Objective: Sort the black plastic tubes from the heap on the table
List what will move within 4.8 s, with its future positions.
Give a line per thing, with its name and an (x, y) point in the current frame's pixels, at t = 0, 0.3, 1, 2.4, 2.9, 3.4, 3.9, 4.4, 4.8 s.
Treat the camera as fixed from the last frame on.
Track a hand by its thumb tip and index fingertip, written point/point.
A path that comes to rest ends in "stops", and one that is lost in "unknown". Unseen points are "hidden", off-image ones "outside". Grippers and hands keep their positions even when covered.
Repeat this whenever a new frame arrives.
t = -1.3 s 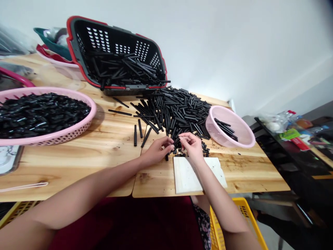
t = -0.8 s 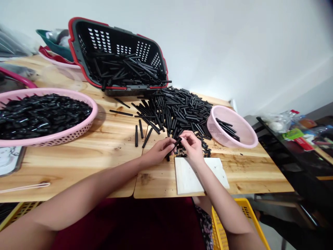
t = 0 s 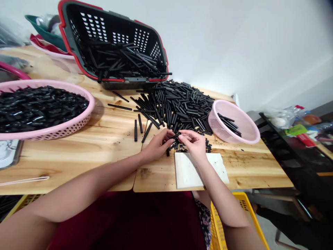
black plastic tube: (173, 137) (171, 138) (169, 136) (168, 135) (168, 136) (170, 138) (171, 138) (184, 135) (201, 135)
left hand: (175, 140)/(175, 136) (174, 140)/(178, 134) (172, 137)/(174, 132) (172, 138)/(175, 133) (172, 138)/(174, 134) (173, 142)/(174, 138) (173, 141)/(174, 138) (166, 137)/(172, 136) (167, 135)/(171, 135)
right hand: (180, 137)/(180, 132) (180, 138)/(179, 133) (180, 140)/(181, 138) (174, 137)/(173, 129) (174, 137)/(173, 131) (175, 141)/(176, 136) (175, 141)/(176, 136) (190, 138)/(191, 134) (212, 141)/(214, 140)

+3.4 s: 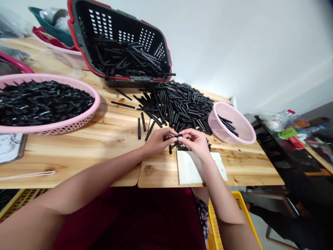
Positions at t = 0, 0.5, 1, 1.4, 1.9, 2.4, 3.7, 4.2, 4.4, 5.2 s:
black plastic tube: (174, 136) (175, 137) (187, 134) (202, 135) (203, 138) (197, 141) (183, 141) (190, 147) (202, 142) hidden
short black plastic cap: hidden hidden hidden hidden (179, 123) (174, 128) (171, 132) hidden hidden hidden
left hand: (178, 140)/(178, 137) (177, 139)/(178, 136) (170, 135)/(175, 135) (170, 134)/(173, 134) (178, 128)/(177, 127) (178, 129)/(175, 129) (184, 139)/(181, 143) (191, 154)/(183, 159) (189, 150)/(180, 158) (170, 134)/(172, 133)
right hand: (179, 139)/(179, 134) (179, 139)/(179, 135) (193, 137)/(193, 133) (213, 140)/(214, 139) (213, 143)/(213, 142) (206, 149)/(209, 146) (187, 150)/(189, 146) (199, 139)/(190, 140) (225, 128)/(215, 132) (188, 144)/(186, 142)

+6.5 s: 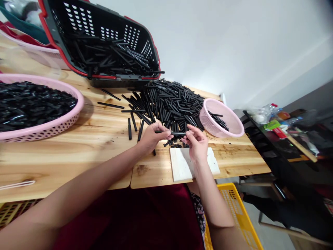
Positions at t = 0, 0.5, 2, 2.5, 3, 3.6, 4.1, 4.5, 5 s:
left hand: (173, 134)/(165, 133) (178, 139)/(179, 141) (174, 137)/(175, 132) (173, 137)/(174, 133) (174, 139)/(175, 135) (175, 140)/(177, 136) stops
right hand: (186, 132)/(188, 128) (184, 133)/(183, 129) (185, 143)/(183, 143) (184, 142)/(183, 143) (181, 140)/(182, 135) (178, 139)/(178, 138) (179, 137)/(179, 131) (179, 139)/(178, 135) (179, 138)/(178, 134)

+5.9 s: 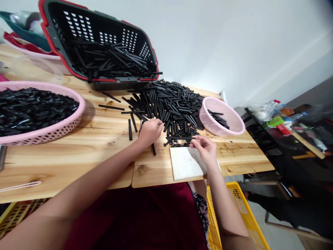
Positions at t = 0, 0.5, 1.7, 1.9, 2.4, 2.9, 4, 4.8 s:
black plastic tube: (183, 138) (200, 139) (185, 137) (182, 135) (176, 139) (178, 139) hidden hidden
black plastic tube: hidden hidden hidden hidden hidden hidden (158, 135) (177, 139)
left hand: (165, 126)/(164, 128) (167, 129)/(169, 126) (173, 137)/(171, 131) (169, 131)/(169, 129) (174, 137)/(174, 136) (179, 144)/(175, 153) (160, 139)/(161, 134) (177, 142)/(179, 143)
right hand: (192, 141)/(192, 138) (211, 145)/(212, 141) (194, 143)/(195, 139) (190, 142)/(191, 138) (180, 146)/(182, 142) (180, 133)/(177, 131) (177, 142)/(176, 141) (183, 136)/(183, 134)

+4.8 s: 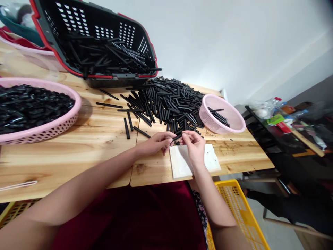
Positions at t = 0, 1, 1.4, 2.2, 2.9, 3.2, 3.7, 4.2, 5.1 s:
black plastic tube: (176, 138) (175, 139) (174, 140) (171, 138) (170, 137) (168, 134) stops
left hand: (176, 140)/(178, 141) (176, 142)/(177, 142) (175, 143)/(177, 141) (174, 141)/(178, 138) (175, 140)/(176, 137) (173, 136)/(172, 134) stops
right hand: (183, 135)/(182, 133) (183, 138)/(181, 134) (184, 139)/(183, 129) (179, 140)/(178, 136) (181, 137)/(181, 132) (176, 143)/(174, 143) (177, 141)/(175, 143) (175, 143)/(176, 143) (174, 135)/(175, 135)

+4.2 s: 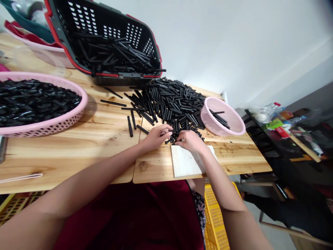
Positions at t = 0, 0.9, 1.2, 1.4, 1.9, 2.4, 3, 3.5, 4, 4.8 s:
black plastic tube: (169, 131) (169, 132) (170, 132) (170, 133) (193, 138) (201, 140) (194, 137) (179, 140) (174, 141) hidden
short black plastic cap: hidden hidden hidden hidden hidden (171, 128) (167, 130) (164, 134) hidden hidden
black plastic tube: (143, 130) (143, 130) (143, 130) (143, 130) (143, 130) (143, 130) (143, 130) (143, 130) (143, 130) (151, 135)
left hand: (173, 134)/(173, 132) (174, 133)/(174, 133) (174, 134)/(174, 135) (175, 135)/(175, 136) (167, 125)/(165, 128) (171, 129)/(170, 128) (171, 134)/(172, 130) (176, 141)/(172, 135) (178, 142)/(175, 149) (154, 134)/(156, 133)
right hand: (177, 142)/(177, 143) (176, 134)/(178, 135) (176, 135)/(175, 132) (176, 136)/(175, 132) (202, 142)/(202, 139) (211, 146)/(211, 143) (209, 144)/(211, 141) (185, 146)/(186, 142) (176, 149)/(174, 134) unknown

